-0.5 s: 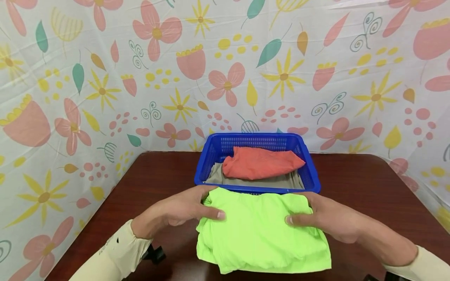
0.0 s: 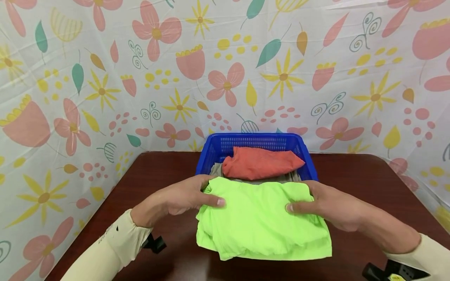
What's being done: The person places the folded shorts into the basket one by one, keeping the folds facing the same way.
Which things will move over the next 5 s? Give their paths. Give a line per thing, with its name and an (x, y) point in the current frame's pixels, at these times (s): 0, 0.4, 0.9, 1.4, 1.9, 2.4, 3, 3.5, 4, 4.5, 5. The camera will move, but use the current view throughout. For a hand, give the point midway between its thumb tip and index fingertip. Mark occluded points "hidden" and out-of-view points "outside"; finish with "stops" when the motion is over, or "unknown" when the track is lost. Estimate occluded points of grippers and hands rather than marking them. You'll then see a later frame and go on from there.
folded neon green shorts: (262, 219) (262, 205) (262, 191) (262, 176) (259, 163) (256, 151) (254, 143) (253, 142) (250, 144) (248, 148) (249, 152)
left hand: (236, 197) (237, 183) (237, 171) (237, 158) (232, 144) (230, 133) (233, 128) (230, 128) (227, 128) (225, 132) (228, 138)
right hand: (291, 204) (291, 192) (291, 179) (291, 166) (286, 151) (284, 141) (280, 133) (281, 130) (280, 132) (282, 139) (286, 142)

